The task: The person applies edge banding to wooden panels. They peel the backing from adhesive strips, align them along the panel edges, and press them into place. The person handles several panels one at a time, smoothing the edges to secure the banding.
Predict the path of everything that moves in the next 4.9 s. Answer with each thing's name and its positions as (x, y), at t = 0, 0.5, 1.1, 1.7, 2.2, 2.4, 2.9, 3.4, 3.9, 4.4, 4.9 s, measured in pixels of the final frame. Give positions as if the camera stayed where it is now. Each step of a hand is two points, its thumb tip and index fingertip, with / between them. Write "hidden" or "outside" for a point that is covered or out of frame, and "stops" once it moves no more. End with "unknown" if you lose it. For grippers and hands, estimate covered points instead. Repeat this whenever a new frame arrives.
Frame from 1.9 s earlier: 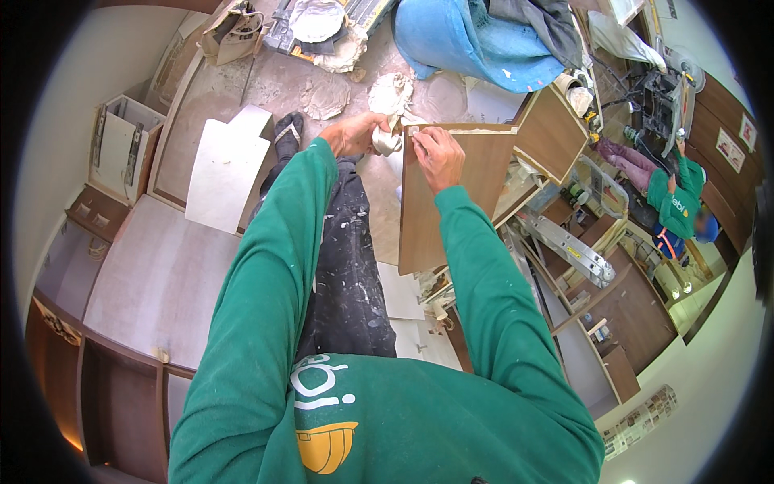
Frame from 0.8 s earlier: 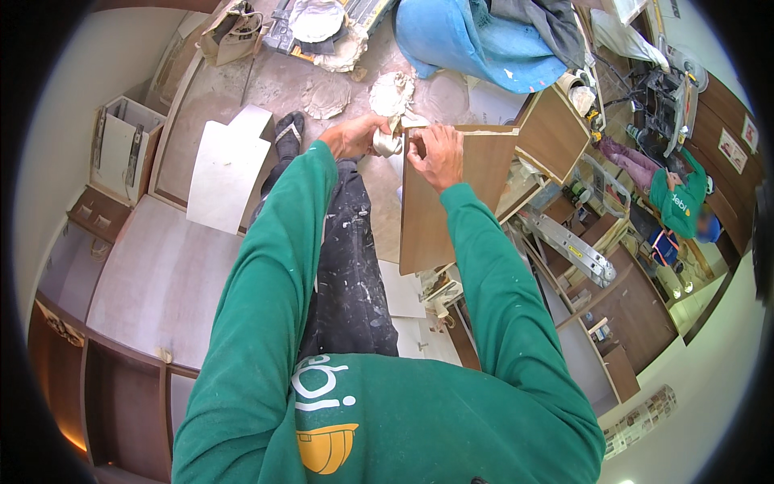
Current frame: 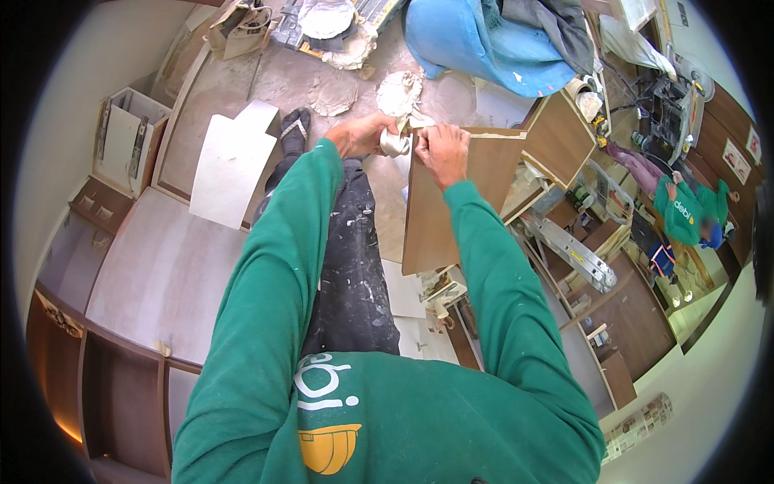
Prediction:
crumpled bunch of masking tape: (394, 140) (394, 141) (364, 137) (320, 148) (298, 173) (293, 182) (268, 167) (498, 380) (451, 449) (472, 452) (495, 398)
strip of masking tape: (473, 132) (476, 131) (472, 129) (506, 149) (544, 166) (560, 181) (586, 244) (551, 391) hidden hidden hidden
left hand: (397, 130)/(406, 133) (395, 131)/(405, 133) (364, 127)/(377, 126) (315, 142)/(331, 138) (289, 173)/(304, 156) (285, 182)/(298, 164) (250, 182)/(247, 153) (463, 392)/(536, 365) (443, 441)/(460, 433) (488, 456)/(495, 450) (492, 401)/(503, 395)
right hand: (421, 141)/(428, 136) (422, 142)/(429, 135) (430, 136)/(436, 134) (524, 175)/(524, 174) (560, 198)/(560, 196) (574, 216)/(572, 213) (582, 257)/(579, 249) (511, 411)/(519, 402) (453, 459)/(463, 454) (458, 442)/(468, 421) (460, 403)/(464, 380)

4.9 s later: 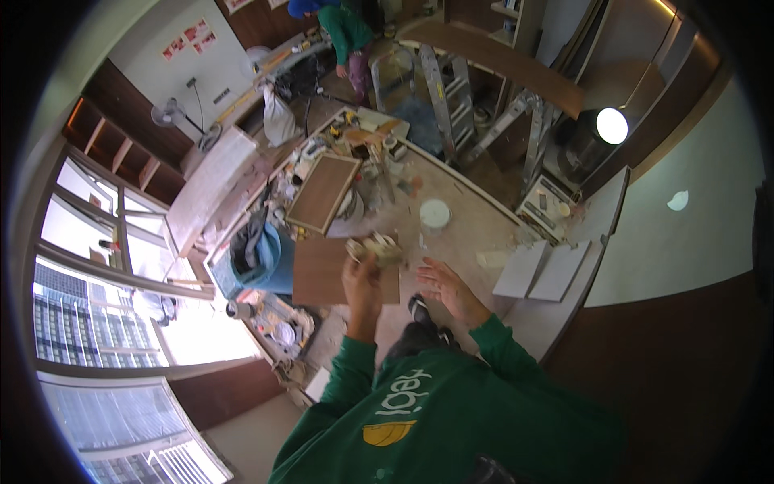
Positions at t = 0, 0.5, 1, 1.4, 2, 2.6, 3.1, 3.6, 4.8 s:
crumpled bunch of masking tape: (375, 249) (454, 230) (434, 210) (471, 175) (429, 135) (402, 97) (400, 104) (431, 81) (434, 88)
left hand: (371, 256)/(365, 246) (443, 229)/(445, 222) (433, 207)/(429, 203) (441, 187)/(433, 178) (419, 128)/(433, 129) (393, 106)/(400, 103) (381, 111)/(392, 110) (395, 88)/(426, 87) (396, 78)/(414, 87)
right hand: (439, 267)/(421, 263) (476, 215)/(450, 220) (450, 217)/(444, 212) (487, 179)/(476, 177) (432, 143)/(427, 134) (407, 97)/(404, 88) (414, 91)/(406, 82) (421, 86)/(420, 86) (431, 88)/(427, 86)

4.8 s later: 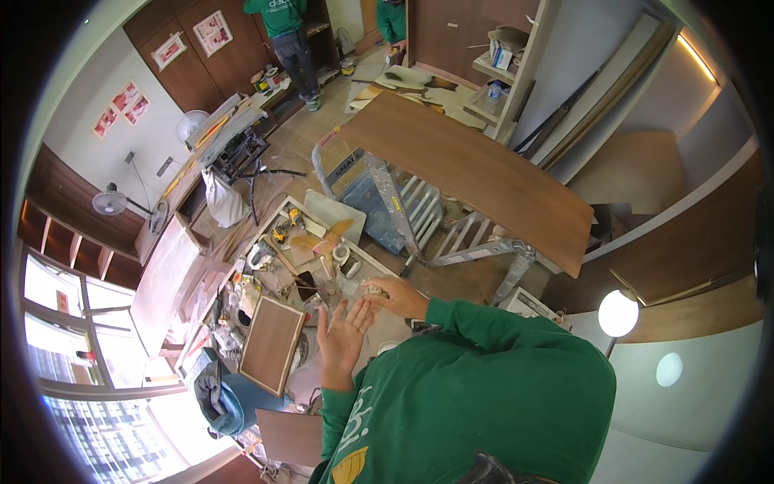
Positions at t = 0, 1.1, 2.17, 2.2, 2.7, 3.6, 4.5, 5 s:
crumpled bunch of masking tape: (376, 292) (370, 275) (251, 261) (251, 262) hidden hidden hidden hidden
left hand: (315, 309)/(347, 296) (424, 432)/(428, 433) (408, 455)/(418, 451) (411, 450)/(421, 447) (407, 421)/(421, 418) (314, 421)/(334, 403) (292, 379)/(294, 386) (284, 355)/(275, 358)
right hand: (371, 298)/(367, 284) (354, 270)/(355, 272) (243, 254)/(246, 257) (243, 250)/(246, 255) (242, 252)/(257, 249) (353, 300)/(368, 306) (304, 306)/(305, 301) (296, 304)/(294, 300)

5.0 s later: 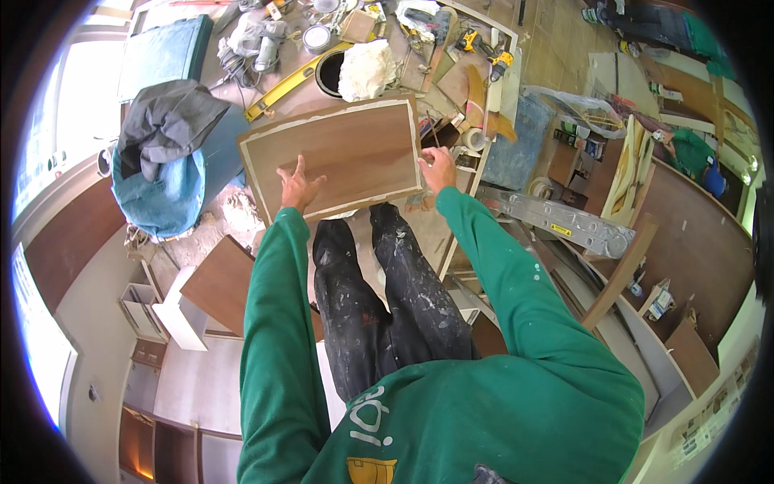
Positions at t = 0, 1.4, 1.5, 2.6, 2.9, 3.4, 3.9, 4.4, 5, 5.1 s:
left hand: (324, 178)/(299, 156) (341, 184)/(309, 164) (341, 183)/(310, 163) (311, 185)/(293, 163) (313, 185)/(295, 162) (313, 184)/(296, 163) (316, 182)/(298, 162) (317, 180)/(300, 162) (330, 182)/(304, 162) (331, 182)/(305, 161)
right hand: (420, 161)/(424, 153) (437, 171)/(436, 167) (433, 182)/(432, 178) (399, 190)/(399, 189) (403, 192)/(403, 192) (406, 193)/(404, 192) (395, 195)/(394, 191) (394, 191)/(401, 190) (422, 196)/(436, 179) (419, 194)/(431, 178)

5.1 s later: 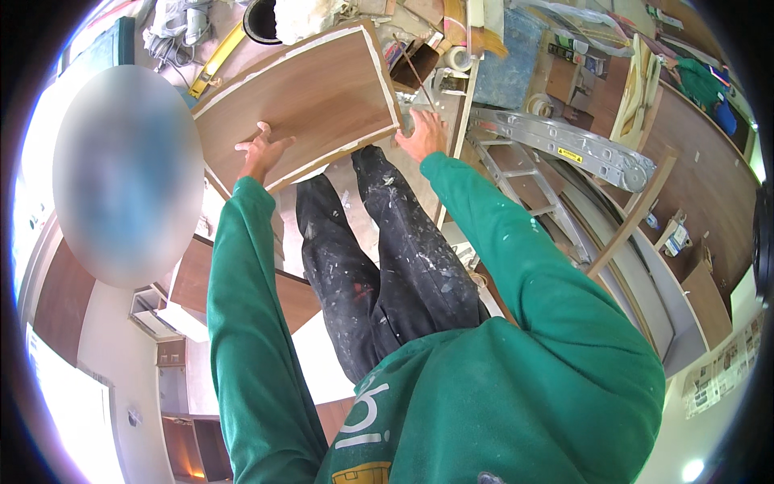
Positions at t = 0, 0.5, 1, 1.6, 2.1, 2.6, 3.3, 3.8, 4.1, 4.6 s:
strip of masking tape: (382, 74) (382, 74) (382, 74) (382, 74) (382, 73) (383, 73) (378, 66) (378, 50) (364, 69) (283, 122)
left hand: (292, 140)/(259, 123) (293, 141)/(259, 124) (292, 143)/(259, 124) (294, 145)/(261, 123) (294, 146)/(261, 124) (295, 145)/(263, 123) (298, 139)/(263, 124) (311, 104)/(298, 104) (349, 70)/(359, 69) (271, 131)/(282, 134)
right hand: (399, 131)/(412, 110) (394, 132)/(406, 119) (394, 134)/(404, 125) (402, 130)/(408, 122) (398, 132)/(402, 130) (398, 131)/(404, 124) (405, 94)/(412, 89) (393, 77)/(399, 74) (369, 121)/(376, 115) (402, 122)/(409, 113)

